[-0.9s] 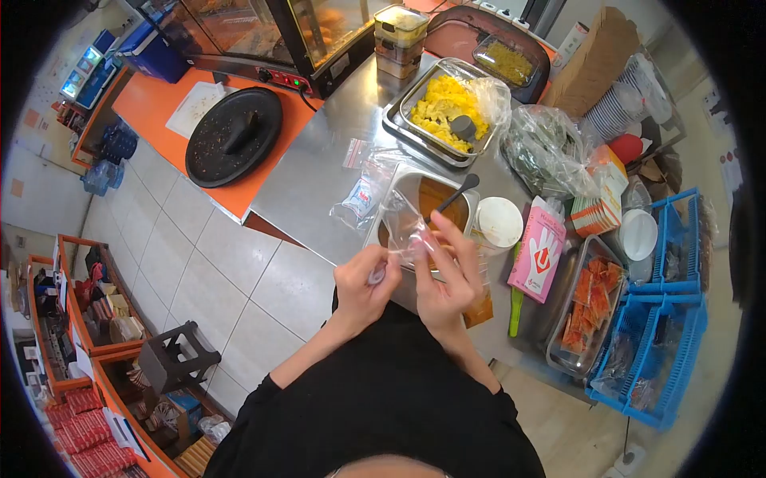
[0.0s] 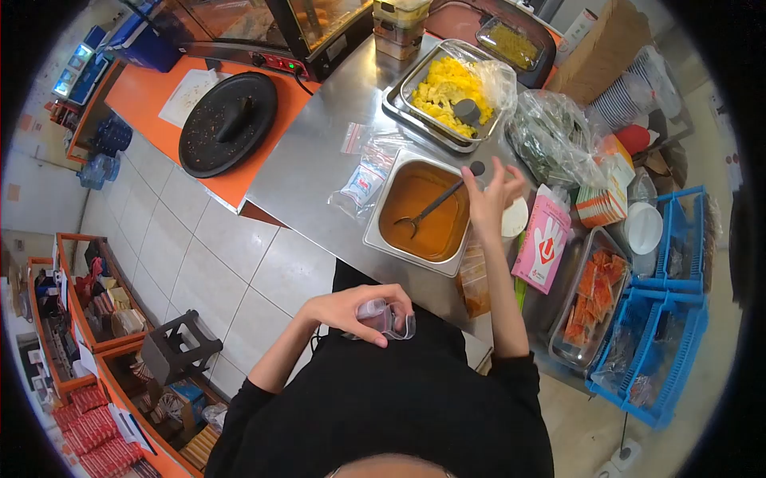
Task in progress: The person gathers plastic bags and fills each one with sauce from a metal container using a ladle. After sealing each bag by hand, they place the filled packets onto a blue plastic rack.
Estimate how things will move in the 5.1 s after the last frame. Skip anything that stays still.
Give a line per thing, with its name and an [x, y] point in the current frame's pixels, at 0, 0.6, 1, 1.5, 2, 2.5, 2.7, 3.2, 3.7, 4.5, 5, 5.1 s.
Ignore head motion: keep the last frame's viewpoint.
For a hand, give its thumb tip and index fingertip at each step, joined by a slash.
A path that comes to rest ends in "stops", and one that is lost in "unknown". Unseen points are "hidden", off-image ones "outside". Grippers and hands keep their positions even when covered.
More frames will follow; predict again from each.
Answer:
black ladle: [438, 201] [444, 236] [446, 239] [466, 225] [489, 216] [495, 208] [495, 213] [529, 191] [527, 204] [488, 271] [482, 214] [473, 224]
small clear zip bag: [393, 319] [383, 298] [374, 297] [368, 273] [372, 256] [380, 237] [387, 226] [419, 206] [415, 210] [409, 212] [382, 225] [376, 232]
crumpled bunch of empty plastic bags: [369, 312] [363, 297] [357, 292] [350, 276] [352, 260] [356, 244] [362, 233] [396, 212] [389, 212] [387, 211] [353, 228] [345, 230]
left hand: [388, 342]/[407, 312] [376, 324]/[404, 278] [362, 311]/[396, 269] [369, 299]/[385, 242] [381, 291]/[385, 219] [406, 265]/[380, 204] [410, 250]/[384, 198] [440, 225]/[419, 181] [439, 219]/[412, 177] [434, 218]/[410, 175] [397, 230]/[374, 198] [382, 239]/[361, 200]
right hand: [466, 171]/[483, 165] [472, 241]/[475, 236] [502, 238]/[497, 233] [527, 228]/[524, 220] [553, 225]/[552, 214] [560, 222]/[561, 212] [557, 225]/[558, 217] [620, 217]/[620, 199] [632, 238]/[637, 222] [537, 358]/[568, 376] [548, 246]/[547, 239] [537, 237]/[537, 230]

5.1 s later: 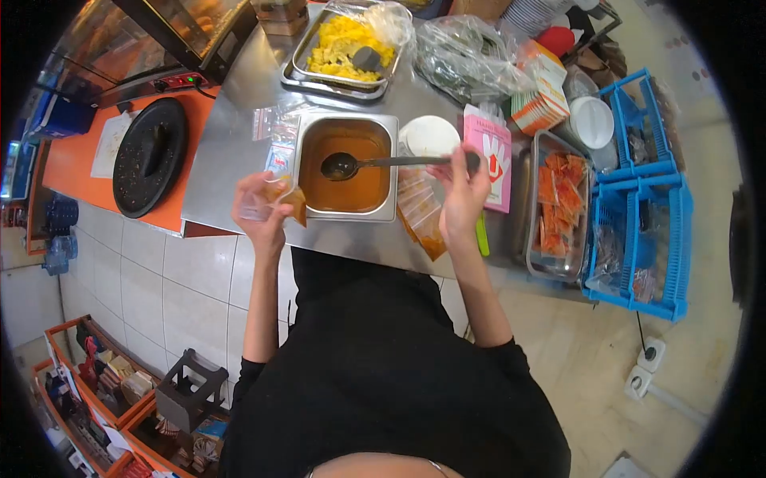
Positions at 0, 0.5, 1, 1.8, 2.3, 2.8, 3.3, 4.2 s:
black ladle: [395, 161] [361, 148] stops
small clear zip bag: [284, 198] [342, 196] [373, 184] [378, 205] [449, 250] [427, 222] [438, 229] [692, 294]
crumpled bunch of empty plastic bags: [253, 208] [297, 186] [304, 189] [324, 214] [412, 251] [397, 225] [397, 231] [418, 249]
left hand: [289, 203]/[261, 173] [306, 178]/[337, 129] [346, 167]/[347, 157] [360, 197]/[356, 189] [432, 250]/[434, 244] [413, 222]/[402, 215] [417, 233]/[407, 224] [441, 218]/[434, 209]
right hand: [462, 150]/[462, 143] [354, 186]/[350, 157] [398, 164]/[398, 156] [380, 189]/[383, 180] [465, 237]/[465, 230] [433, 213]/[424, 187] [446, 221]/[448, 213] [698, 299]/[699, 306]

